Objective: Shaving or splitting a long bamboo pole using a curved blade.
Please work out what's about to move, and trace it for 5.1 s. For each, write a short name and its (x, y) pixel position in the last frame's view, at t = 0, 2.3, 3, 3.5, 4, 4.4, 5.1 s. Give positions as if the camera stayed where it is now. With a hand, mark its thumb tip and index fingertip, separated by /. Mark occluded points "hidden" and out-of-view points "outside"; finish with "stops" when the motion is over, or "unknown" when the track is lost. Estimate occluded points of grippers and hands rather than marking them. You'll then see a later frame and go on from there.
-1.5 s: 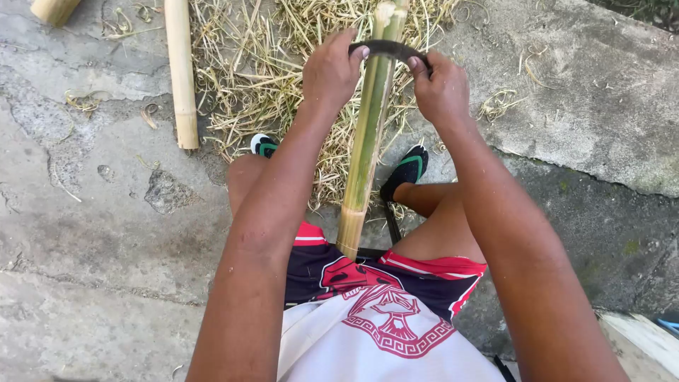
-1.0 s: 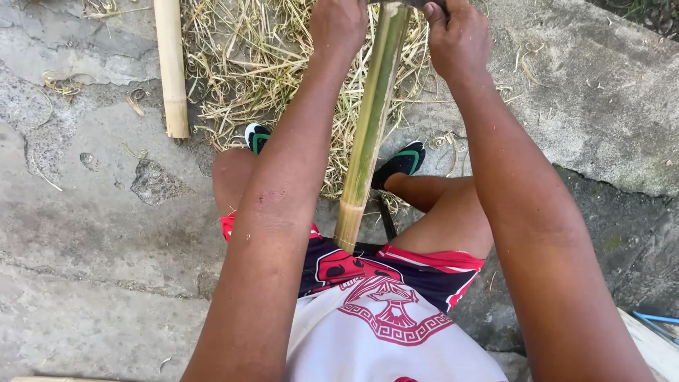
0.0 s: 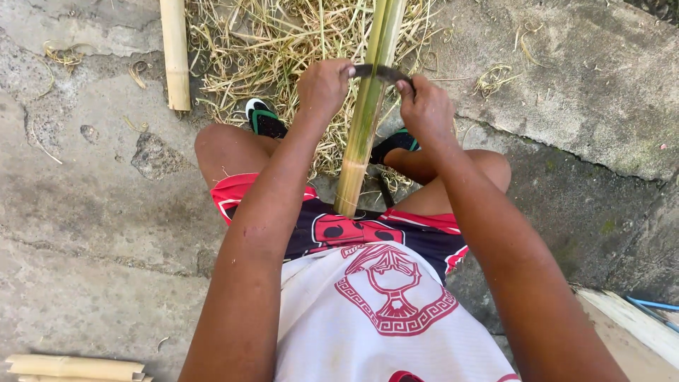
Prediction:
curved sickle blade: (386, 73) hidden outside outside outside outside (380, 5)
right hand: (399, 80)/(411, 93) outside outside outside outside outside (390, 11)/(401, 31)

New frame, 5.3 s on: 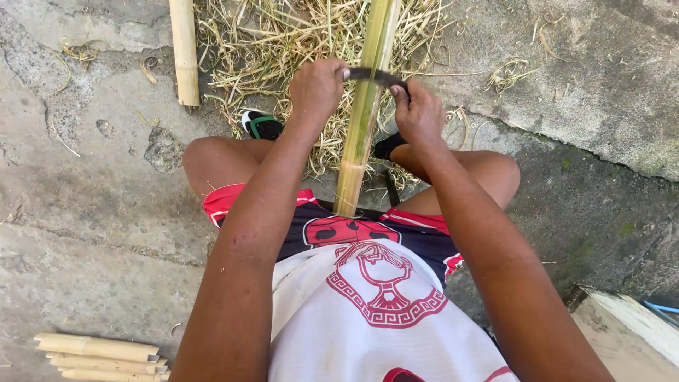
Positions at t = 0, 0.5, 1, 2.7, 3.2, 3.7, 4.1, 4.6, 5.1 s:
curved sickle blade: (382, 77) (357, 161) (360, 145) hidden outside (377, 66) (373, 110) (363, 160) (383, 51)
left hand: (345, 69)/(344, 77) (323, 158)/(324, 158) (324, 146)/(323, 148) unknown
right hand: (394, 84)/(407, 99) (369, 171)/(382, 177) (370, 156)/(382, 161) outside outside/(402, 21) (388, 70)/(399, 83) (385, 118)/(395, 129) (376, 163)/(386, 167) (396, 57)/(404, 74)

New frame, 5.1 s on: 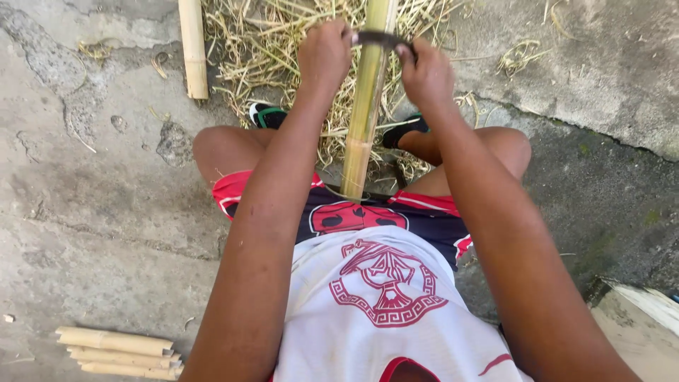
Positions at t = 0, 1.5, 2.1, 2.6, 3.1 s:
curved sickle blade: (387, 40) (441, 80) (474, 4) outside outside
long green-yellow bamboo pole: (368, 89) (378, 89) (383, 93) (390, 79) (391, 72)
left hand: (349, 34)/(347, 44) (394, 110)/(366, 76) (386, 123)/(374, 95) (393, 96)/(367, 68) outside
right hand: (400, 46)/(409, 64) (440, 113)/(427, 124) (469, 39)/(454, 55) outside outside

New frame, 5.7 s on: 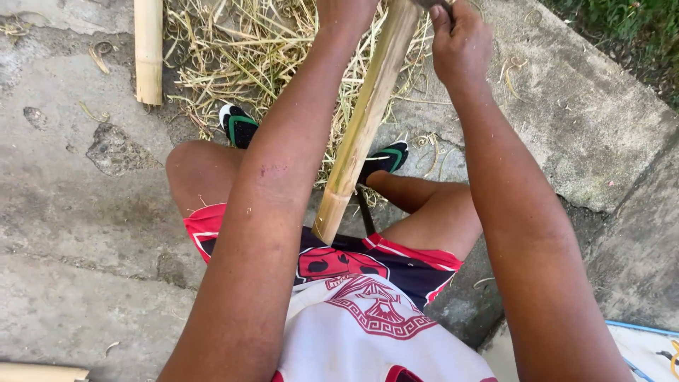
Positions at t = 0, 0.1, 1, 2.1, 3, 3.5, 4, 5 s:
curved sickle blade: (429, 3) (422, 6) (389, 100) (383, 101) (353, 179) (357, 159) (347, 195) outside
right hand: (434, 7)/(441, 24) (432, 15)/(439, 38) (397, 113)/(405, 127) (398, 117)/(398, 131) (365, 192)/(378, 202) (370, 174)/(380, 185) (364, 203)/(372, 210) outside/(429, 0)

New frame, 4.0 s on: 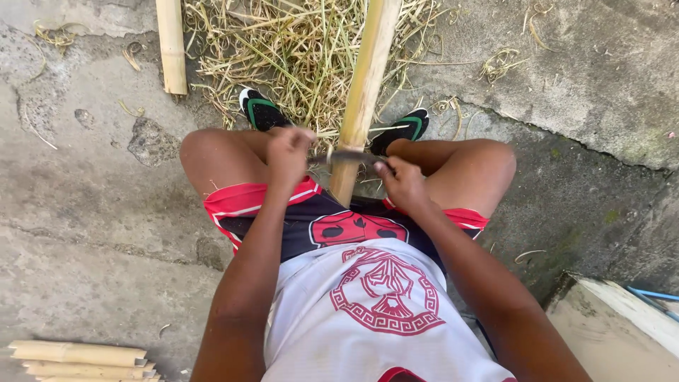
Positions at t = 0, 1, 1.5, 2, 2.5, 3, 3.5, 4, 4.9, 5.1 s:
curved sickle blade: (359, 157) outside outside outside (386, 48) (352, 176) (387, 44) outside (348, 178) (353, 170)
left hand: (299, 135)/(303, 136) outside outside unknown
right hand: (377, 164)/(385, 172) outside outside/(430, 15) outside (398, 55)/(410, 76) (366, 178)/(379, 186) (402, 56)/(405, 73) outside/(426, 2) (362, 184)/(375, 190) (367, 175)/(376, 180)

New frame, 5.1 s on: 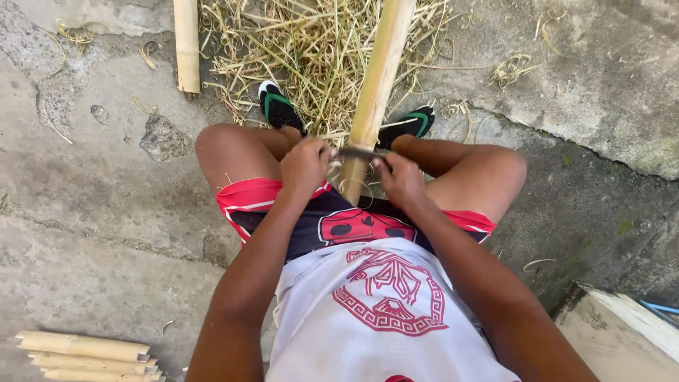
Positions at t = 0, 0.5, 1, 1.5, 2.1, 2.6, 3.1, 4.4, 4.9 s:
curved sickle blade: (363, 155) (402, 14) outside (402, 15) (377, 121) (362, 182) (367, 157) (407, 79) outside
left hand: (333, 155)/(327, 156) outside/(368, 5) unknown
right hand: (376, 160)/(385, 166) (414, 26)/(415, 44) outside (413, 21)/(419, 41) (390, 129)/(399, 137) (374, 186)/(382, 190) (381, 162)/(390, 169) (425, 101)/(417, 116) outside/(420, 7)

